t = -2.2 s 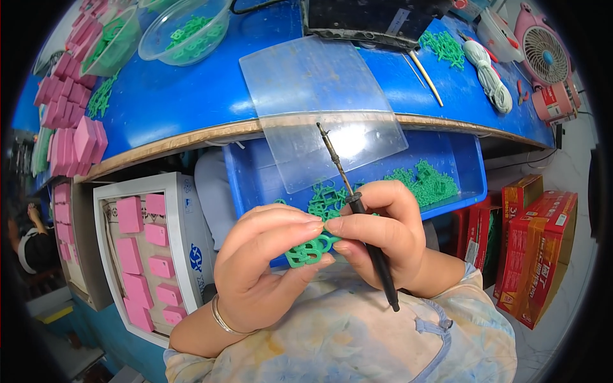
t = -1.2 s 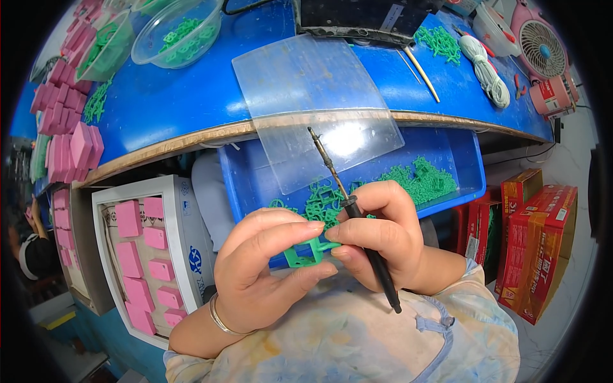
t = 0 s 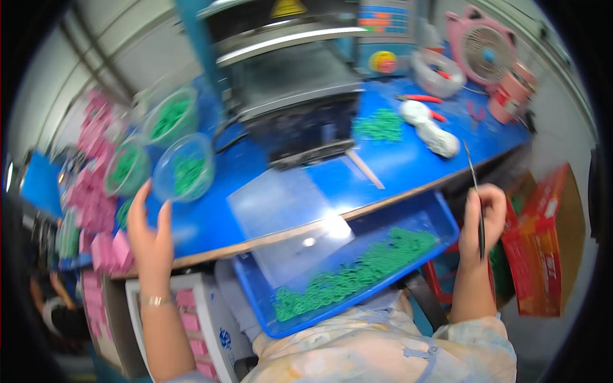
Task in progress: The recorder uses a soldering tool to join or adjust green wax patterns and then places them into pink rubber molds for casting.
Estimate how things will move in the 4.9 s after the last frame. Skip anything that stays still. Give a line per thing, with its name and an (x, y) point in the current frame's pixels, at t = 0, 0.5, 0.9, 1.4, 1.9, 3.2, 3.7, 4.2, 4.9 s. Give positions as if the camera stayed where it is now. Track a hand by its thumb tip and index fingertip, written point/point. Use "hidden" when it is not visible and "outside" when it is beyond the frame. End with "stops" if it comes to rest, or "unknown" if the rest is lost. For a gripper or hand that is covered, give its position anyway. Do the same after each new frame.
black soldering tool: (479, 211) (496, 134) (478, 125) hidden hidden hidden hidden (479, 132) (479, 132)
pink rubber mold: (160, 308) (160, 308) (160, 308) (160, 308) (160, 308) (160, 308) (161, 325) (240, 316) (265, 292)
left hand: (159, 207)/(144, 185) (147, 211)/(145, 208) (148, 211)/(150, 209) (130, 295)/(127, 290) (197, 335)/(176, 327) (185, 326)/(156, 322) (179, 335)/(140, 325) (293, 350)/(195, 281) (312, 343)/(235, 263)
right hand: (470, 194)/(474, 190) (488, 139)/(490, 134) (483, 143)/(474, 134) (494, 143)/(490, 134) (419, 161)/(430, 129) (360, 202)/(347, 173) (341, 324)/(319, 261) (240, 349)/(225, 254) (267, 337)/(252, 256)

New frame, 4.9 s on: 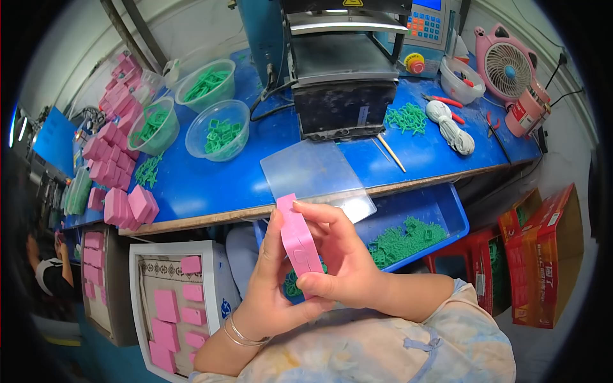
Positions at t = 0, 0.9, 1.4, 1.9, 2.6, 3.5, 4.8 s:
pink rubber mold: (300, 244) (284, 188) (284, 192) (278, 192) (316, 171) (318, 177) (319, 264)
green mug-shaped wax pattern: hidden (264, 179) (276, 192) (298, 190) (305, 164) hidden hidden
left hand: (333, 307)/(277, 211) (237, 176)/(241, 165) (255, 165)/(262, 154) (231, 159)/(232, 149) (271, 166)/(278, 157) (321, 229)/(313, 173) (323, 275)/(310, 248)
right hand: (298, 288)/(296, 205) (327, 182)/(336, 138) (298, 203)/(294, 186) (322, 204)/(329, 200) (353, 186)/(358, 166) (339, 178)/(336, 161) (328, 277)/(332, 239)

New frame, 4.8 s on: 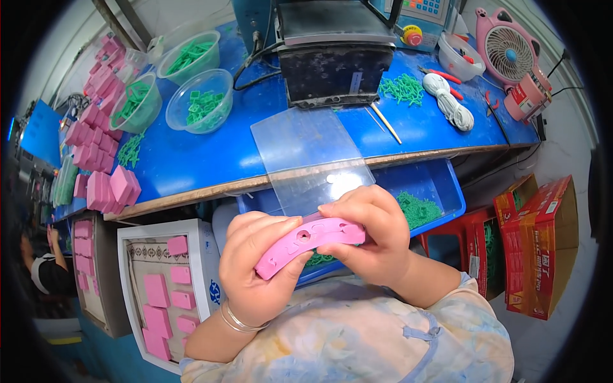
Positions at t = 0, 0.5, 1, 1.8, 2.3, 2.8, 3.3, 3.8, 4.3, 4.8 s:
clear plastic plate: (310, 160) (310, 160) (310, 160) (310, 160) (318, 136) (311, 200) (344, 167) (343, 42) (340, 39) (338, 37)
pink rubber mold: (308, 242) (309, 243) (326, 236) (303, 179) (304, 187) (309, 233) (350, 114) (336, 10) hidden hidden
left hand: (313, 255)/(298, 224) (314, 277)/(296, 227) (315, 284)/(308, 231) (278, 159)/(271, 148) (305, 225)/(303, 166) (317, 254)/(332, 246) (284, 195)/(250, 145) (288, 195)/(264, 156) (203, 254)/(191, 239) (170, 292)/(140, 283)
right hand: (318, 257)/(322, 214) (330, 264)/(327, 218) (372, 254)/(340, 215) (376, 191)/(373, 210) (339, 238)/(311, 221) (340, 267)/(326, 266) (422, 225)/(366, 189) (412, 50)/(382, 47) (435, 43)/(428, 62) (424, 42)/(417, 63)

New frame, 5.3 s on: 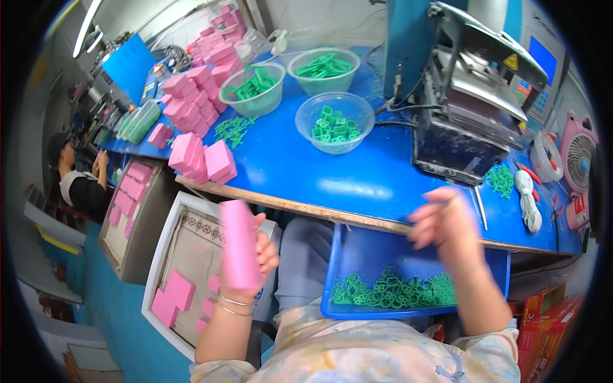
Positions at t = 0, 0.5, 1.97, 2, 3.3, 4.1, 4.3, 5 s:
pink rubber mold: (239, 245) (413, 263) (417, 221) (415, 215) (408, 215) (430, 201) stops
green mug-shaped wax pattern: hidden hidden (399, 211) (397, 204) (415, 213) (448, 208) (428, 206) hidden
left hand: (230, 234)/(258, 220) (409, 322)/(402, 242) (359, 219)/(364, 210) (357, 207)/(362, 201) (389, 188)/(383, 195) (433, 227)/(422, 198) (417, 188)/(411, 182) (398, 192)/(406, 152)
right hand: (448, 211)/(431, 190) (398, 292)/(426, 212) (440, 243)/(441, 189) (433, 243)/(441, 189) (422, 239)/(428, 220) (465, 220)/(465, 223) (454, 228)/(454, 225) (468, 230)/(461, 221)

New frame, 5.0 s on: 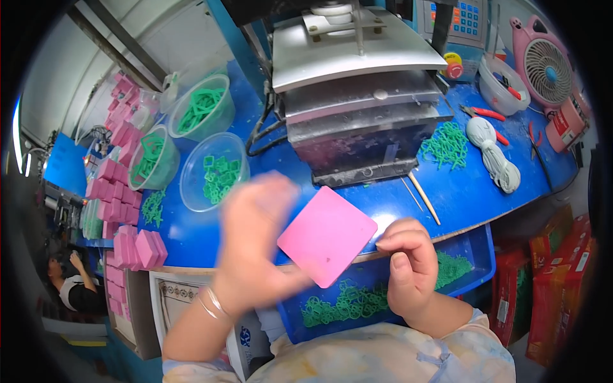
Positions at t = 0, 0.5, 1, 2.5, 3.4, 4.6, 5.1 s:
clear plastic plate: (362, 101) (362, 101) (362, 101) (362, 101) (356, 111) (359, 318) (355, 279)
pink rubber mold: (327, 236) (324, 329) (332, 362) (307, 292) (246, 299) (324, 250) (352, 318)
left hand: (293, 232)/(282, 185) (318, 344)/(319, 310) outside/(331, 349) (317, 309)/(267, 272) (231, 338)/(258, 261) (337, 295)/(300, 232) (352, 340)/(369, 339)
right hand: (391, 256)/(382, 243) (350, 341)/(340, 303) (367, 375)/(351, 347) (360, 272)/(333, 238) (401, 93)/(359, 121) (399, 346)/(360, 302) (382, 343)/(361, 337)

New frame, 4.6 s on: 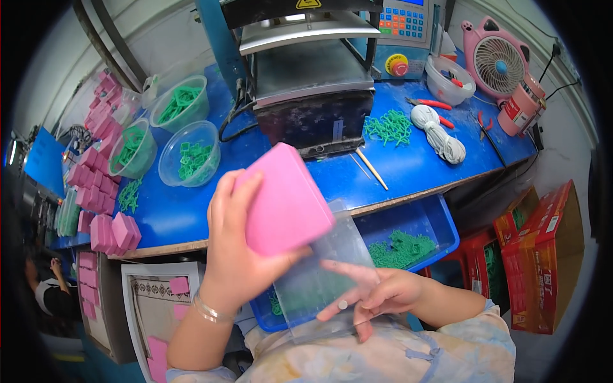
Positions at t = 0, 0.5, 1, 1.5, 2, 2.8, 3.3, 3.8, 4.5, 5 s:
clear plastic plate: (324, 278) (316, 243) (316, 240) (313, 171) (307, 89) hidden hidden hidden (306, 86) (306, 86)
pink rubber mold: hidden (258, 197) (258, 197) (270, 193) (268, 195) (140, 294) stops
pink rubber mold: (284, 201) (317, 279) (313, 271) (334, 91) (307, 48) hidden hidden hidden hidden hidden
pink rubber mold: (160, 350) (160, 350) (160, 350) (160, 350) (160, 350) (160, 350) (160, 350) (158, 339) (296, 253) (281, 253)
left hand: (300, 251)/(263, 179) (319, 299)/(334, 287) (322, 298)/(323, 278) (284, 224)/(255, 180) (283, 226)/(254, 184) (155, 299)/(134, 302) (153, 302)/(134, 297) (178, 350)/(143, 331) (265, 300)/(233, 222) (291, 299)/(269, 225)
right hand: (368, 305)/(325, 270) (352, 310)/(330, 305) (349, 310)/(324, 302) (439, 189)/(359, 145) (394, 84)/(371, 97) (443, 89)/(424, 84) unknown

